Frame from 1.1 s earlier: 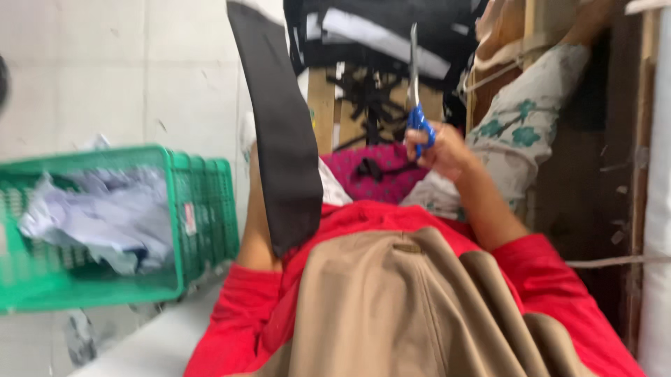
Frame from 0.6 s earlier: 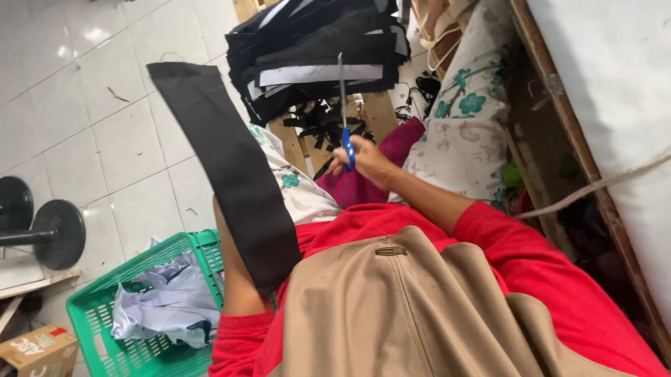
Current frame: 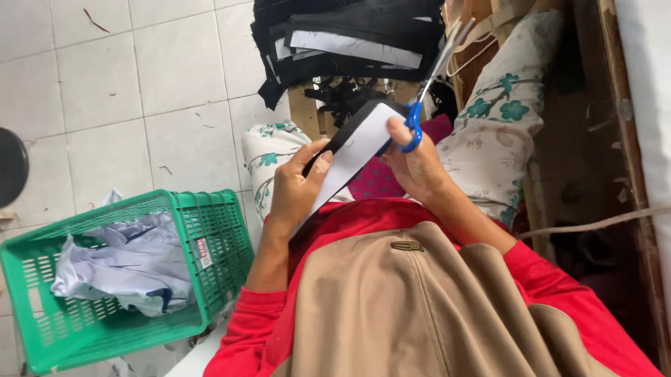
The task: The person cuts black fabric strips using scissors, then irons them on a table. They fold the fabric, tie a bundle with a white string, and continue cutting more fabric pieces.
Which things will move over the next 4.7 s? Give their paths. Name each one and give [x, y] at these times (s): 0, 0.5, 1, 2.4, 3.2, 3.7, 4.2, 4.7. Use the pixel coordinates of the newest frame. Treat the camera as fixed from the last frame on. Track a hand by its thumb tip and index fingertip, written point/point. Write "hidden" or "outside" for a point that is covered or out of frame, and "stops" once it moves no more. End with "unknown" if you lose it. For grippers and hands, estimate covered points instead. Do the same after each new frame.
blue-handled scissors: [421, 96] [408, 105] [399, 105] [358, 137] [357, 144] [360, 142] [363, 140] [367, 138]
black fabric strip with white interfacing: [338, 168] [316, 179] [301, 173] [284, 133] [278, 134] [286, 140] [290, 144] [297, 146]
left hand: [328, 160]/[329, 147] [374, 228]/[370, 218] [329, 171]/[327, 158] [333, 85]/[316, 88] [322, 91]/[305, 93] [337, 103]/[313, 97] [343, 115]/[319, 103] [353, 123]/[331, 109]
right hand: [395, 128]/[378, 126] [364, 156]/[377, 136] [357, 163]/[374, 148] [357, 175]/[358, 180] [353, 181]/[366, 189] [355, 179]/[368, 188] [356, 177]/[371, 188] [358, 171]/[370, 185]

